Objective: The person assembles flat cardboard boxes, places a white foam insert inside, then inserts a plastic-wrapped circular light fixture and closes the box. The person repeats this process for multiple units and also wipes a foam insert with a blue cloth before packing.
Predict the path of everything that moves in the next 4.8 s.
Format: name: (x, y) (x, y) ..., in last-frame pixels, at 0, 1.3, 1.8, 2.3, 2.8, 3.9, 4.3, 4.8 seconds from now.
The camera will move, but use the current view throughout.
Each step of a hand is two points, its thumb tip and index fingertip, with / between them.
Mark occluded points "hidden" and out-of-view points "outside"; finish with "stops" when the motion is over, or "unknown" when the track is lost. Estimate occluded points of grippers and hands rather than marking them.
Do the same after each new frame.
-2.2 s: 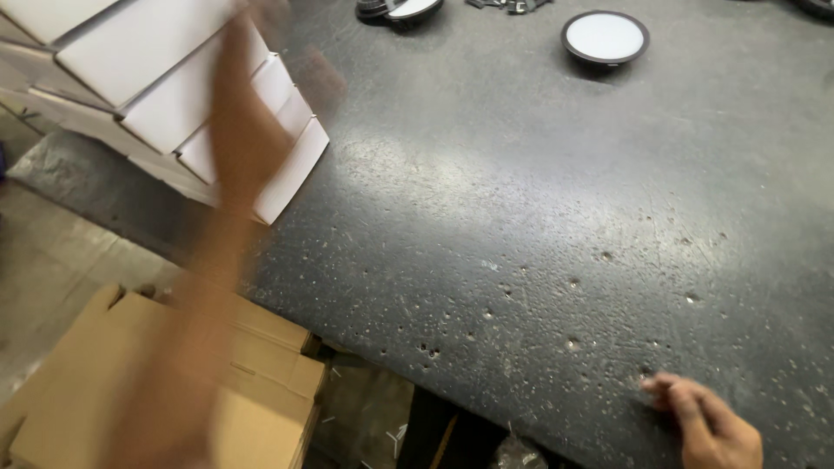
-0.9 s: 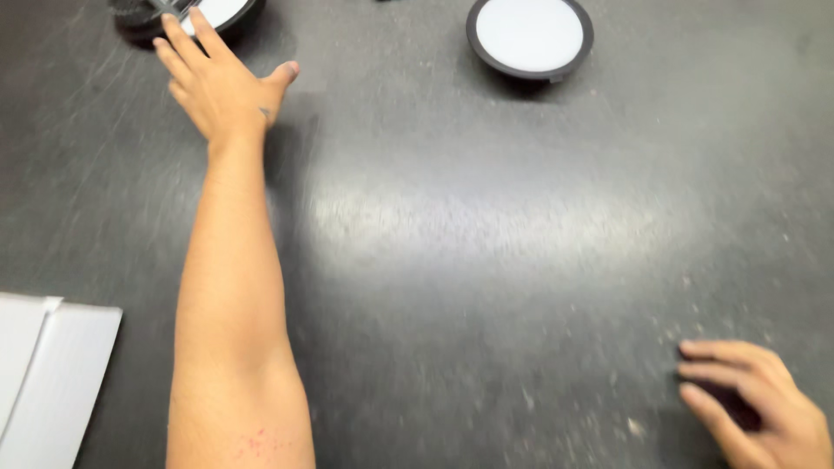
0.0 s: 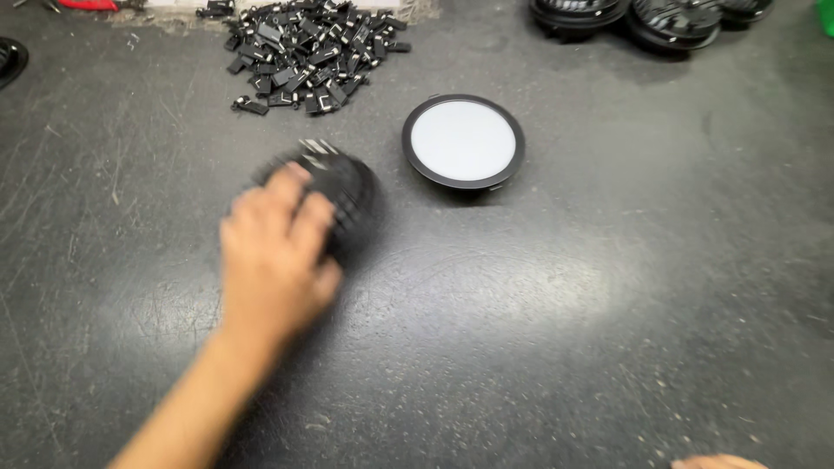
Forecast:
round black light fixture with white face: (463, 142) (474, 164) (454, 165) (487, 68) (576, 259) (597, 307) (607, 330) (607, 330)
round black light fixture with white face: hidden (452, 76) (452, 76) (452, 76) (554, 303) (570, 324) (578, 335) (578, 335)
round black light fixture with white face: (313, 202) (456, 467) outside outside (442, 445) (432, 431) stops
round black light fixture with white face: hidden outside outside outside (439, 468) hidden hidden outside
left hand: (316, 261)/(317, 208) (452, 462)/(473, 437) outside/(483, 451) outside/(496, 463) (449, 458)/(461, 426) outside outside outside

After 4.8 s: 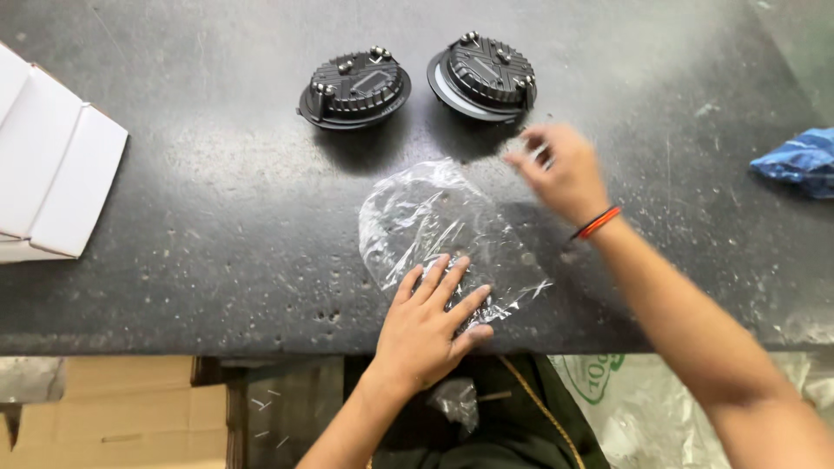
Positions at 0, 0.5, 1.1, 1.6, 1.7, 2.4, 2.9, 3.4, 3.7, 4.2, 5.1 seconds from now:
round black light fixture with white face: (489, 72) (537, 139) (543, 333) (473, 297) (464, 260) (428, 232) (459, 268) (450, 263) (452, 264) (440, 269) (419, 241)
clear plastic bag: (443, 241) (437, 226) (460, 240) (474, 204) (468, 191) (428, 242) (460, 287) (456, 290) (464, 280) (482, 265) (425, 233)
left hand: (488, 325)/(485, 282) (465, 277)/(481, 262) (550, 288)/(547, 265) (426, 287)/(419, 275) (420, 262)/(411, 252) (401, 309)/(393, 303) (413, 368)/(428, 357) (385, 365)/(382, 336) (496, 309)/(519, 259) (482, 286)/(478, 248) (417, 251)/(402, 200)
right hand: (508, 156)/(525, 135) (554, 169)/(566, 138) (550, 380)/(546, 364) (486, 335)/(481, 297) (475, 303)/(469, 267) (436, 282)/(431, 249) (455, 359)/(454, 308) (565, 371)/(565, 331) (488, 307)/(481, 281) (536, 256)/(540, 240) (459, 257)/(443, 245)

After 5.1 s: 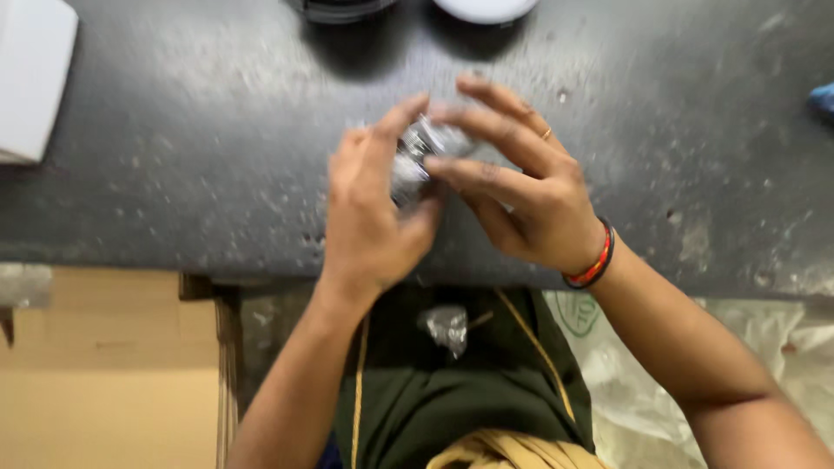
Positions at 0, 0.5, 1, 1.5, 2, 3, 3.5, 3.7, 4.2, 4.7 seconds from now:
round black light fixture with white face: (417, 163) (156, 118) stops
clear plastic bag: (424, 154) (153, 123) stops
clear plastic bag: hidden hidden hidden hidden hidden (463, 264) (591, 243) (586, 238) (495, 209) (476, 197)
bunch of clear plastic bags: (444, 328) (444, 329) (480, 350) (460, 290) (455, 309) (462, 347) (446, 354) (466, 320) (466, 358) (455, 348)
left hand: (414, 175)/(398, 111) (315, 276)/(303, 265) (457, 310)/(448, 276) (420, 259)/(418, 226) (434, 261)/(427, 238) (448, 306)/(414, 244) (406, 327)/(413, 290) (443, 293)/(447, 279) (462, 332)/(459, 324) (399, 156)/(385, 123)
right hand: (459, 182)/(442, 168) (447, 346)/(457, 316) (519, 294)/(510, 261) (530, 228)/(527, 198) (498, 257)/(479, 218) (491, 281)/(497, 264) (630, 225)/(627, 229) (632, 212)/(629, 220) (597, 181)/(594, 185) (512, 160)/(530, 139)

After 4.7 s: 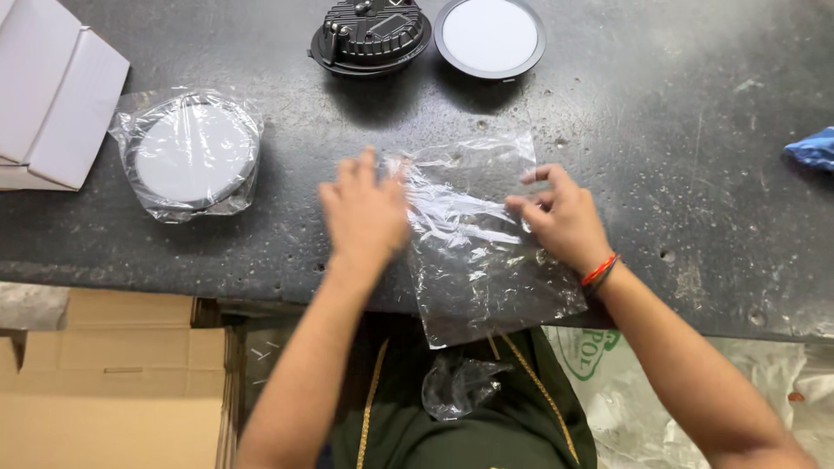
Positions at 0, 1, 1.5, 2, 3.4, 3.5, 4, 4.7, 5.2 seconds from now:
round black light fixture with white face: (489, 36) (604, 126) (576, 302) (546, 256) (507, 217) (517, 218) (527, 210) (536, 197) (355, 115)
clear plastic bag: (480, 234) (398, 208) (437, 233) (537, 227) (515, 234) (547, 232) (552, 215) (542, 206) (347, 113)
left hand: (407, 194)/(396, 164) (489, 227)/(488, 213) (543, 227)/(535, 222) (526, 327)/(506, 252) (544, 257)/(588, 202) (555, 265)/(587, 168) (543, 246)/(543, 200) (511, 207)/(524, 199) (297, 110)/(279, 108)
right hand: (514, 201)/(530, 182) (661, 127)/(649, 126) (618, 327)/(607, 302) (585, 352)/(585, 318) (529, 261)/(527, 237) (547, 237)/(545, 221) (609, 235)/(593, 231) (547, 226)/(532, 195) (562, 250)/(558, 226)

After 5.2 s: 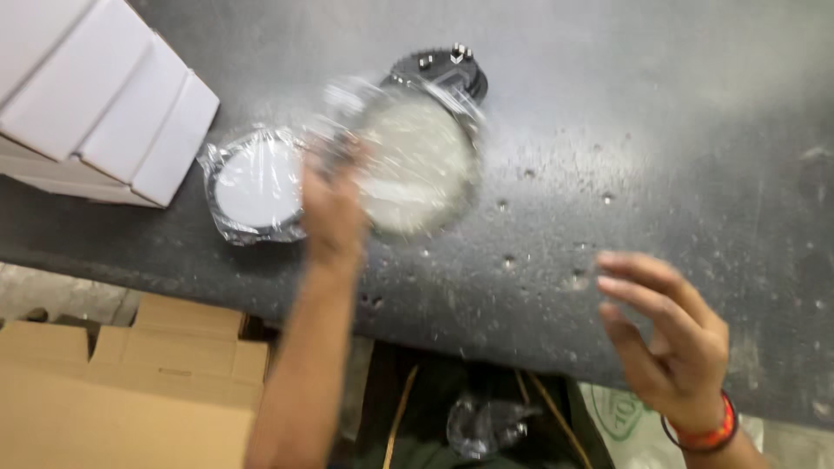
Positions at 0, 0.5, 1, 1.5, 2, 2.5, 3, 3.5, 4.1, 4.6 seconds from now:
round black light fixture with white face: (410, 159) hidden hidden hidden hidden (281, 95) stops
round black light fixture with white face: (440, 72) (440, 72) (440, 72) (440, 72) (440, 72) (440, 72) (440, 72) (433, 85) (599, 195) (669, 355)
clear plastic bag: (401, 154) hidden hidden hidden hidden (286, 94) stops
clear plastic bag: hidden hidden hidden (544, 455) (775, 424) (569, 278) (417, 236) (386, 268) (392, 260) (391, 256)
bunch of clear plastic bags: (486, 425) (486, 425) (499, 413) (490, 413) (481, 420) hidden hidden hidden hidden hidden
left hand: (357, 148)/(340, 145) (257, 116)/(254, 107) (515, 461)/(497, 363) (486, 440)/(497, 389) (460, 397)/(464, 386) (466, 458)/(459, 455) (518, 228)/(467, 198) (479, 303)/(454, 265) (492, 289)/(480, 269) (486, 272)/(475, 252)
right hand: (605, 307)/(602, 283) (565, 455)/(553, 435) (520, 436)/(518, 393) (644, 415)/(633, 409) outside/(822, 313) (607, 200)/(619, 200) (496, 292)/(507, 279) (385, 130)/(412, 63) (606, 219)/(643, 182) (686, 416)/(723, 363)

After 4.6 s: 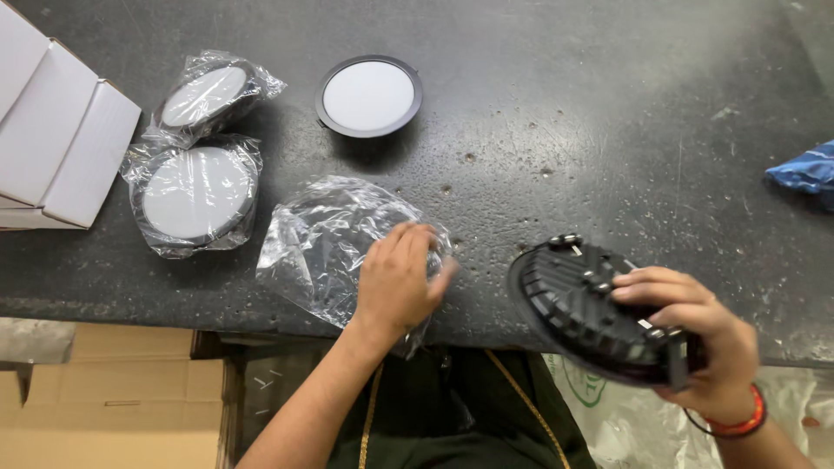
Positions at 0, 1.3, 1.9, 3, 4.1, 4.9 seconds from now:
round black light fixture with white face: (602, 313) (570, 344) (528, 353) (483, 188) (463, 228) (464, 230)
clear plastic bag: (345, 254) (377, 262) (414, 262) (478, 200) (460, 251) (461, 253)
left hand: (442, 258)/(429, 240) (472, 245)/(469, 241) (526, 260)/(506, 273) (438, 266)/(439, 255) (473, 250)/(487, 206) (416, 300)/(413, 298)
right hand: (631, 369)/(657, 315) (595, 400)/(613, 366) (552, 394)/(560, 392) (485, 230)/(496, 178) (513, 282)/(510, 278) (458, 287)/(466, 250)

